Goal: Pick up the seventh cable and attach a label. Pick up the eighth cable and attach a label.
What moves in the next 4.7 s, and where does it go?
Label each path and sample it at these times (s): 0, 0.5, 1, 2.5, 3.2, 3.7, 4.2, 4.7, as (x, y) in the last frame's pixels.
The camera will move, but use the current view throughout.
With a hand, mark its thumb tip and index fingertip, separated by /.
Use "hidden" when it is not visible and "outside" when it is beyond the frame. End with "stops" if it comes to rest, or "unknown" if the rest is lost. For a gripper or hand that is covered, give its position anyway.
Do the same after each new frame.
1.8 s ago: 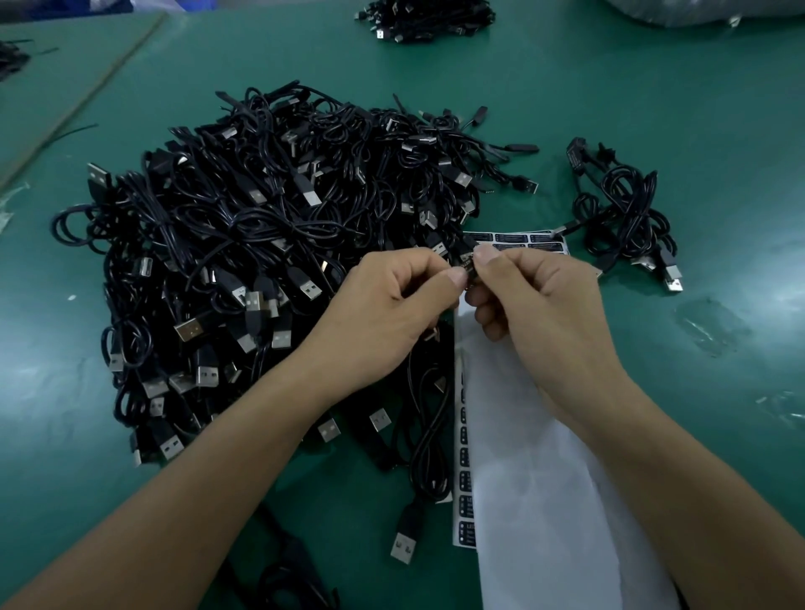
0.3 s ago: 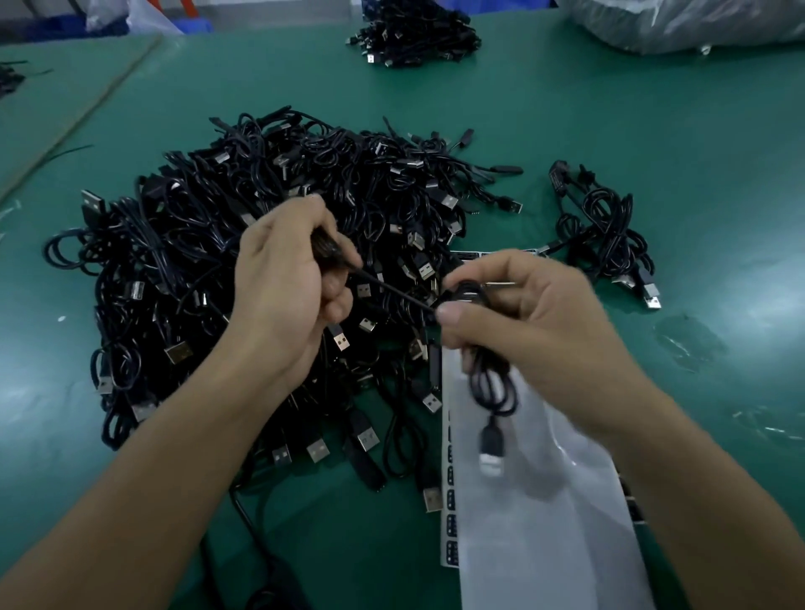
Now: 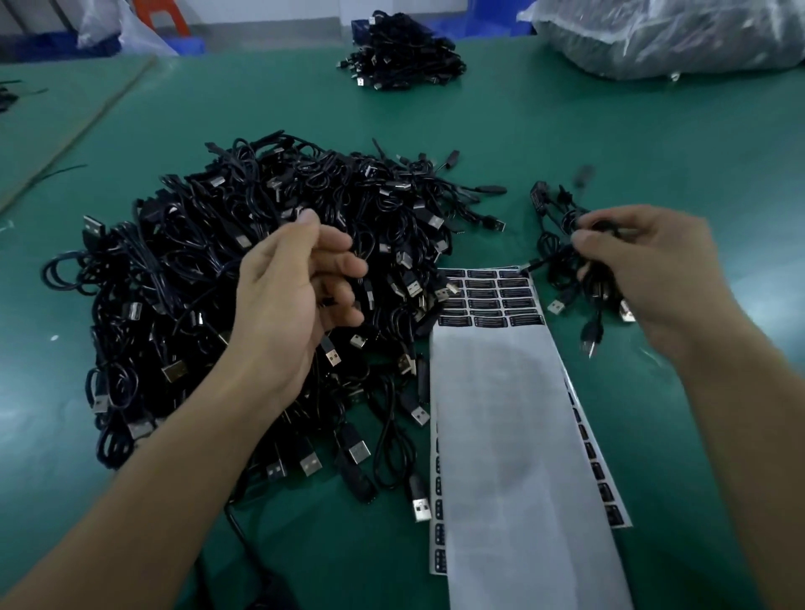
black bundled USB cable: (597, 270) (582, 247) (583, 249) hidden hidden hidden hidden hidden
black bundled USB cable: hidden hidden hidden (320, 207) (381, 369) (360, 403) (377, 420) (373, 410)
white label backing sheet: (522, 465) (522, 465) (522, 465) (522, 465) (522, 465) (521, 461) (525, 462) (524, 448)
left hand: (311, 212)/(354, 246) (334, 233)/(355, 256) (319, 238)/(344, 257) (401, 314)/(404, 326) (352, 238)/(383, 294) (385, 240)/(390, 298) (466, 249)/(455, 289) (470, 315)/(434, 293)
right hand: (571, 237)/(576, 226) (578, 198)/(576, 193) (426, 217)/(431, 224) (290, 221)/(315, 230) (369, 382)/(378, 400) (507, 326)/(531, 297) (500, 324)/(506, 313) (487, 313)/(510, 285)

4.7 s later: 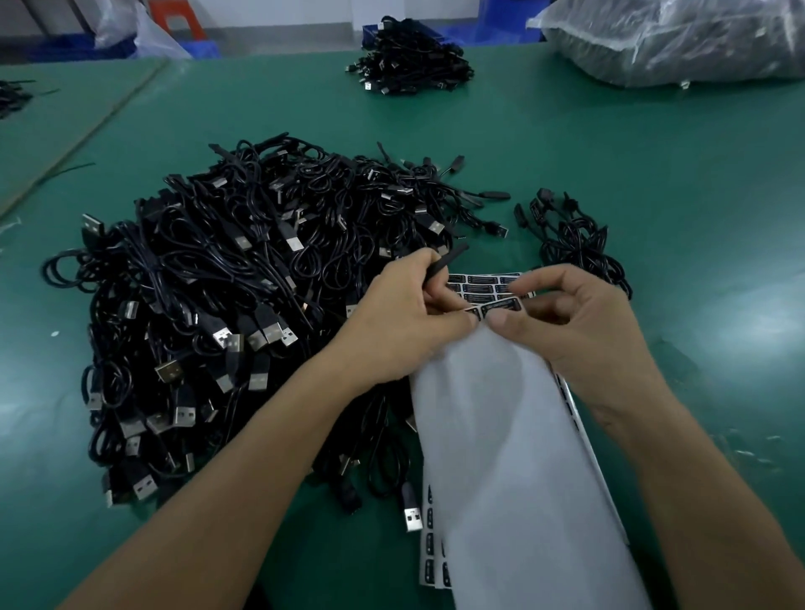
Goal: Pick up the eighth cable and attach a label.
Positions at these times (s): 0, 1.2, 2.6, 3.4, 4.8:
black bundled USB cable: (367, 415) (364, 418) (376, 416) (373, 426) (379, 450)
white label backing sheet: (518, 459) (516, 475) (520, 474) (520, 473) (518, 484)
small black printed label: (501, 307) (471, 317) (456, 304) (483, 299) (461, 287)
left hand: (468, 322)/(432, 298) (455, 316)/(425, 295) (441, 298)/(401, 278) (459, 288)/(427, 293) (438, 323)/(448, 315)
right hand: (484, 320)/(510, 292) (482, 318)/(478, 338) (453, 320)/(453, 299) (487, 298)/(485, 307) (470, 296)/(465, 296)

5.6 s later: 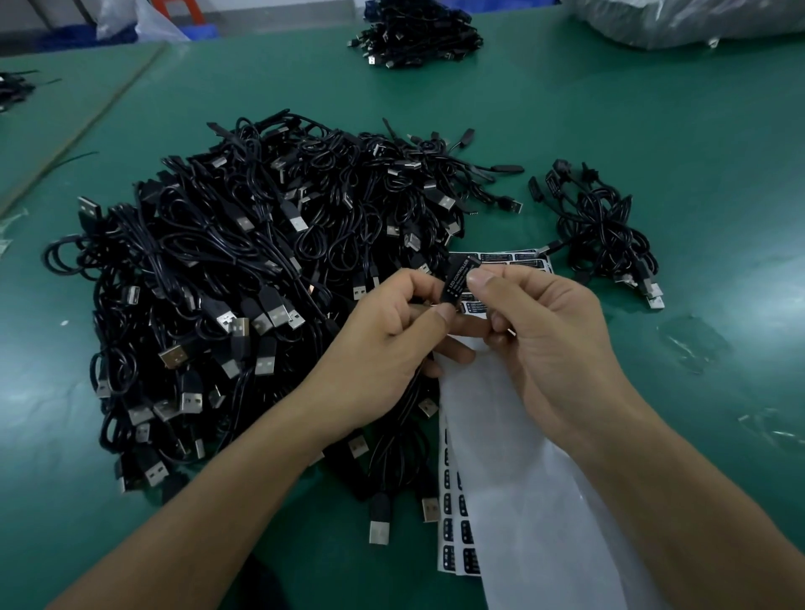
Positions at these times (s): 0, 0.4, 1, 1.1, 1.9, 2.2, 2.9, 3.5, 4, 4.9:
small black printed label: (462, 277) (459, 281) (457, 286) (457, 287) stops
left hand: (447, 303)/(454, 306) (449, 305)/(458, 307) (449, 310)/(469, 309) (448, 311)/(471, 310) (448, 315)/(475, 304) (446, 315)/(469, 311) (445, 314)/(466, 322) (446, 317)/(474, 321) stops
right hand: (465, 275)/(480, 304) (462, 275)/(471, 299) (467, 280)/(467, 293) (466, 280)/(465, 291) (461, 281)/(457, 293) stops

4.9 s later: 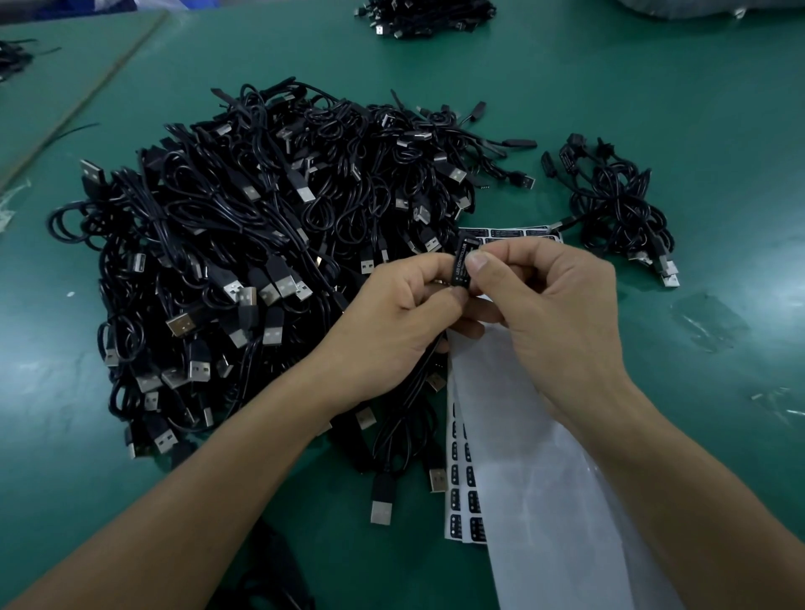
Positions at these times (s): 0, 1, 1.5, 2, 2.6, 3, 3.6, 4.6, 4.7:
black bundled USB cable: (400, 419) (400, 418) (399, 419) (400, 420) (401, 421) (394, 431) (379, 440) (386, 337) (416, 348)
left hand: (460, 288)/(487, 293) (465, 290)/(483, 298) (465, 292)/(481, 301) (462, 278)/(497, 285) (453, 274)/(486, 291) (455, 284)/(483, 313) (469, 260)/(489, 309) (358, 159)/(397, 218) (328, 150)/(392, 179)
right hand: (470, 257)/(466, 267) (473, 254)/(467, 264) (475, 255)/(468, 266) (474, 251)/(469, 260) (462, 259)/(480, 260) (461, 261)/(467, 267) (480, 239)/(484, 293) (359, 352)/(384, 315) (396, 310)/(398, 291)

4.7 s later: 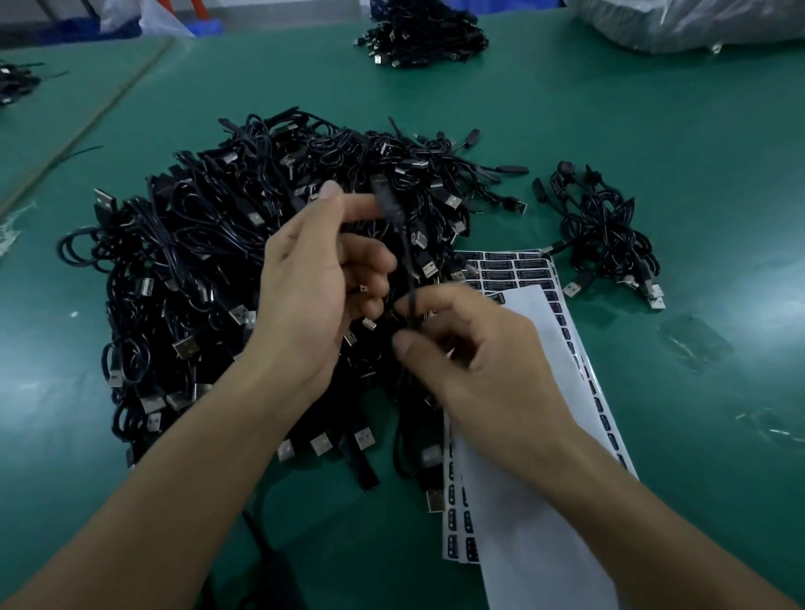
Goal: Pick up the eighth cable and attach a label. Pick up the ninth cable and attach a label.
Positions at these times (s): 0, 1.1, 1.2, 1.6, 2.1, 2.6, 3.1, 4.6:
black bundled USB cable: (415, 371) (608, 217) (608, 217) hidden hidden hidden hidden hidden
black bundled USB cable: hidden hidden hidden hidden hidden (425, 236) (350, 368) hidden
white label backing sheet: (538, 453) (538, 453) (538, 453) (538, 453) (538, 453) (538, 453) (538, 453) (520, 449)
left hand: (332, 183)/(392, 210) (365, 238)/(383, 239) (381, 249)/(394, 252) (459, 312)/(448, 347) (442, 342)/(422, 333) (418, 279)/(434, 294) (337, 197)/(386, 212) (505, 300)/(450, 293)
right hand: (395, 333)/(397, 316) (454, 224)/(458, 236) (426, 221)/(444, 248) (441, 211)/(433, 212) (302, 274)/(327, 271) (416, 222)/(416, 268) (407, 368)/(400, 382) (490, 284)/(493, 279)

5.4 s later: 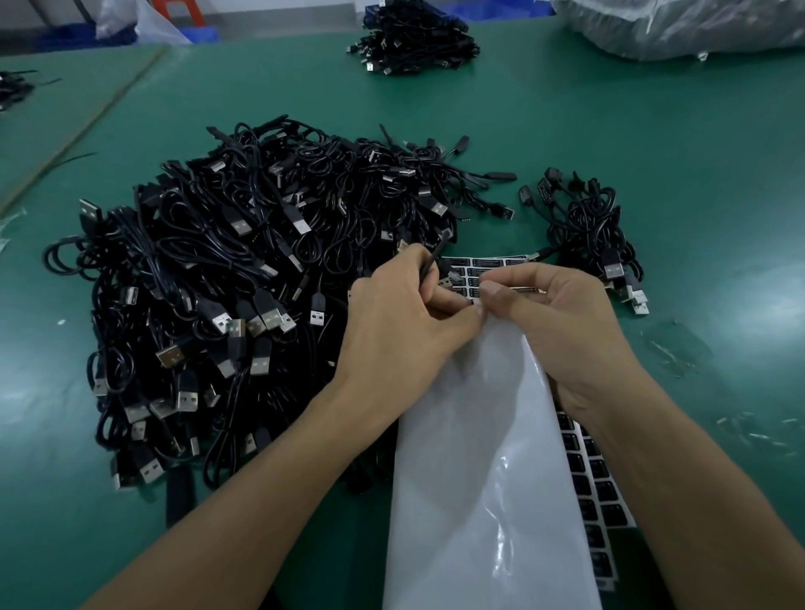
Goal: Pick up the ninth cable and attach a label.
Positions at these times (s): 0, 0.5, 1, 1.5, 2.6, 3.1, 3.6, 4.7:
black bundled USB cable: hidden (329, 445) (346, 425) (341, 439) (340, 447) (342, 446) (356, 432) (395, 425)
white label backing sheet: (488, 459) (510, 457) stops
small black printed label: hidden (441, 281) (434, 286) (451, 283) (471, 260) (464, 259) (470, 265) (446, 279)
left hand: (475, 310)/(421, 307) (415, 270)/(376, 272) (413, 268)/(365, 274) (442, 270)/(388, 288) (433, 272)/(452, 265) (431, 263)/(455, 283) (436, 284)/(442, 294) (457, 319)/(446, 295)
right hand: (477, 287)/(480, 283) (504, 281)/(499, 284) (456, 288)/(468, 289) (455, 300)/(456, 319) (473, 267)/(484, 272) (461, 263)/(477, 289) (466, 268)/(474, 282) (449, 278)/(446, 286)

